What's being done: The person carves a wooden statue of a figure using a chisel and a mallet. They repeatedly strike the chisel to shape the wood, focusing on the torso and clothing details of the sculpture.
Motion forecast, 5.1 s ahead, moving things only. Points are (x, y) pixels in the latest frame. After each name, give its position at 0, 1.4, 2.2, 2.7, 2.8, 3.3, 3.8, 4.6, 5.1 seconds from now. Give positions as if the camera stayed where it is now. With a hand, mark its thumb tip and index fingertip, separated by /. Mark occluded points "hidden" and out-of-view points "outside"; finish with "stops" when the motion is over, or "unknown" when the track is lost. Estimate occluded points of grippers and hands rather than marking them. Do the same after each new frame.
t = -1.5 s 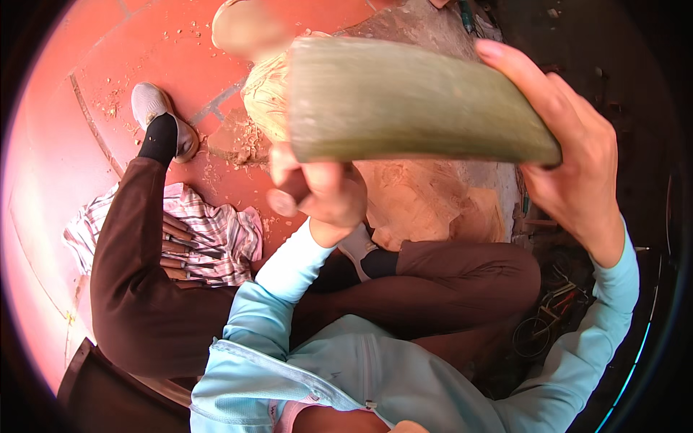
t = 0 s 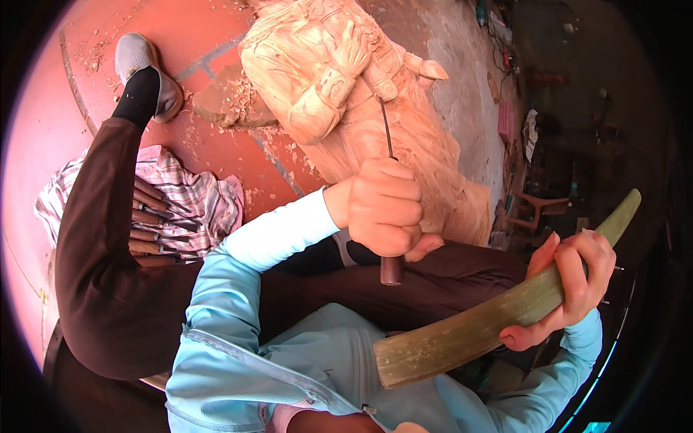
thin chisel with dark wooden handle: (391, 160) (386, 171) (375, 166) (377, 162) (380, 160) (424, 164) (288, 69) (309, 76) (303, 66)
long green bar mallet: (525, 303) (502, 265) (489, 252) (489, 240) (490, 232) (510, 259) (533, 136) outside outside
left hand: (427, 229)/(402, 225) (416, 228)/(382, 228) (392, 236)/(378, 221) (392, 233)/(380, 215) (399, 217)/(388, 207) (478, 225)/(470, 200) (185, 50)/(216, 41) (204, 57)/(219, 56) (200, 39)/(241, 53)
right hand: (542, 244)/(510, 283) (520, 231)/(447, 296) (456, 267)/(439, 283) (463, 243)/(449, 262) (465, 232)/(452, 253) (524, 191)/(547, 213) (512, 150)/(551, 120) (291, 165)/(224, 129) (468, 57)/outside

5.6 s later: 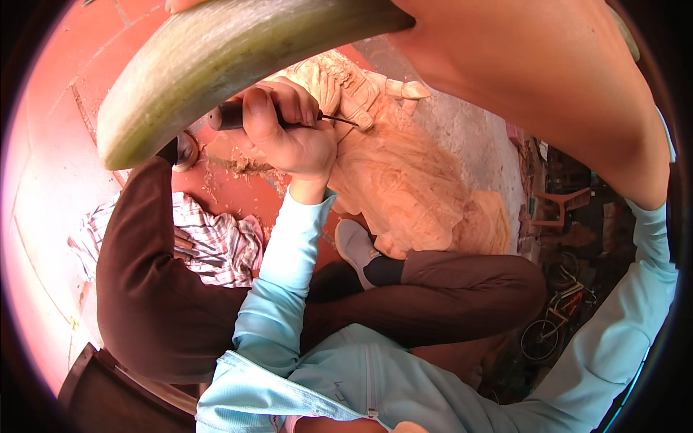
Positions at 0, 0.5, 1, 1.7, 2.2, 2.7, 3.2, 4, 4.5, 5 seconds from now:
thin chisel with dark wooden handle: (314, 115) (348, 115) (423, 95) (284, 76) (283, 60) (282, 150) (299, 134) (344, 96) (406, 95) (393, 92)
long green bar mallet: (292, 30) (382, 30) (525, 57) (475, 185) (454, 187) (458, 185) (453, 187) (450, 190) (481, 128) (469, 133)
left hand: (237, 96)/(265, 91) (279, 75)/(298, 82) (462, 54)/(455, 61) (336, 119)/(351, 104) (357, 114)/(347, 90) (355, 165)/(361, 100) (333, 170)/(336, 156) (430, 135)/(424, 114) (464, 104)/(451, 91) (448, 83)/(431, 80)
right hand: (460, 48)/outside (513, 58)/outside (561, 75)/outside (465, 202)/(472, 162) (447, 204)/(447, 170) (448, 200)/(445, 171) (449, 204)/(446, 172) (447, 209)/(443, 174) (471, 131)/(468, 119) (459, 141)/(459, 134)

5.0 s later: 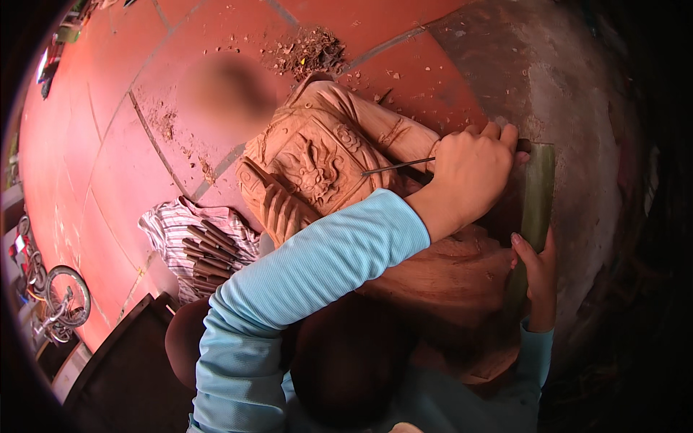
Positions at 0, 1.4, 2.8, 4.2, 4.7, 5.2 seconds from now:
thin chisel with dark wooden handle: (431, 159) (436, 160) (434, 159) (440, 179) (436, 199) (423, 217)
long green bar mallet: (535, 222) (539, 218) (544, 214) (564, 211) (572, 250) (553, 303)
left hand: (520, 159)/(497, 146) (530, 146)/(507, 137) (525, 150)/(507, 131) (515, 190)/(520, 172) (516, 241)/(525, 211) (499, 274)/(521, 251)
right hand: (516, 233)/(524, 215) (523, 233)/(530, 213) (524, 227)/(540, 198) (540, 203)/(550, 195) (529, 233)/(542, 218) (528, 262)/(558, 254)

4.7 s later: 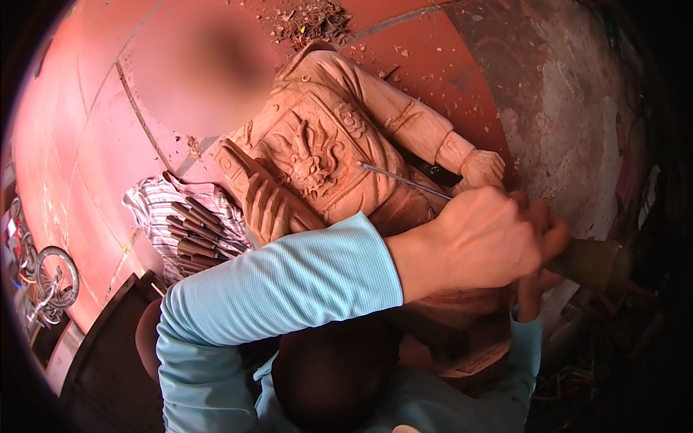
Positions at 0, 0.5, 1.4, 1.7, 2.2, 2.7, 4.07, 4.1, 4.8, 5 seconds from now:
thin chisel with dark wooden handle: (446, 197) (431, 218) (388, 252) (382, 253) (363, 249) (347, 246) (456, 140) (456, 137) (447, 120) (447, 122)
long green bar mallet: (574, 263) (549, 316) (491, 413) (463, 425) outside (459, 425) (566, 181) (567, 182) (568, 168) (569, 172)
left hand: (527, 256)/(542, 226) (506, 292)/(533, 271) (407, 360)/(406, 353) (394, 369)/(398, 359) (346, 391)/(345, 364) (331, 372)/(317, 355) (549, 158)/(562, 126) (548, 154)/(561, 121) (525, 118)/(536, 96) (522, 124)/(537, 100)
right hand: (533, 239)/(548, 224) (529, 269)/(561, 267) (545, 341)/(526, 430) (534, 364)/outside (523, 381)/(511, 423) (512, 354)/(515, 381) (544, 179)/(558, 167) (545, 178)/(558, 168) (542, 167)/(554, 160) (544, 167)/(554, 161)

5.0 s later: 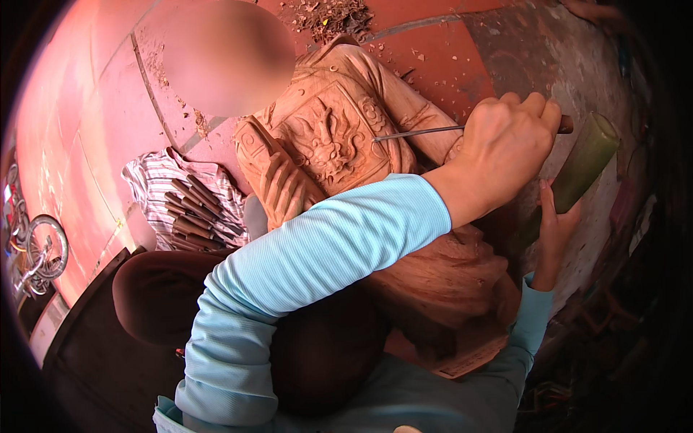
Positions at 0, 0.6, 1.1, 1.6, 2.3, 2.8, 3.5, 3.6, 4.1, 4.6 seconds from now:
thin chisel with dark wooden handle: (460, 128) (460, 144) (459, 158) (465, 174) (469, 149) (467, 136) (462, 151) (460, 156) (454, 168) (444, 178)
long green bar mallet: (567, 188) (567, 203) (560, 215) (560, 228) (574, 206) (573, 188) (569, 209) (572, 218) (576, 242) (577, 268)
left hand: (529, 138)/(545, 118) (547, 167)/(555, 149) (543, 196)/(546, 180) (521, 229)/(537, 191) (559, 196)/(575, 152) (560, 168)/(573, 144) (551, 193)/(554, 175) (547, 204)/(552, 184) (537, 237)/(546, 207) (515, 268)/(544, 236)
right hand: (544, 181)/(554, 177) (545, 192)/(552, 191) (538, 205)/(546, 194) (529, 205)/(544, 192) (547, 192)/(568, 176) (550, 177)/(557, 175) (544, 201)/(552, 191) (542, 202)/(554, 193) (540, 221)/(560, 213) (548, 254)/(567, 242)

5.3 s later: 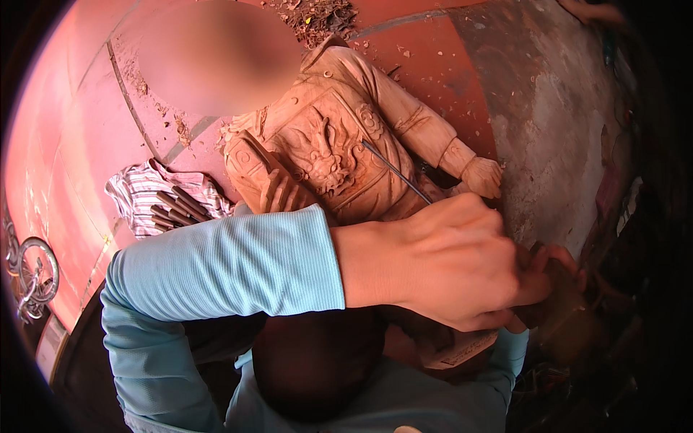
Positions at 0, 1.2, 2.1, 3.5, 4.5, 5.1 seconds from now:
thin chisel with dark wooden handle: (429, 201) (377, 225) (433, 229) (457, 138) (456, 137) (453, 150)
long green bar mallet: (563, 314) (486, 378) (521, 327) (545, 196) (550, 197) (551, 213)
left hand: (502, 320)/(538, 268) (372, 353)/(373, 327) (457, 326)/(473, 309) (540, 171)/(544, 148) (541, 164)/(547, 141) (546, 197)/(546, 172)
right hand: (532, 272)/(563, 279) (533, 314)/(523, 389) (528, 264)/(564, 309) (530, 178)/(531, 171) (534, 179)/(546, 167) (529, 199)/(547, 188)

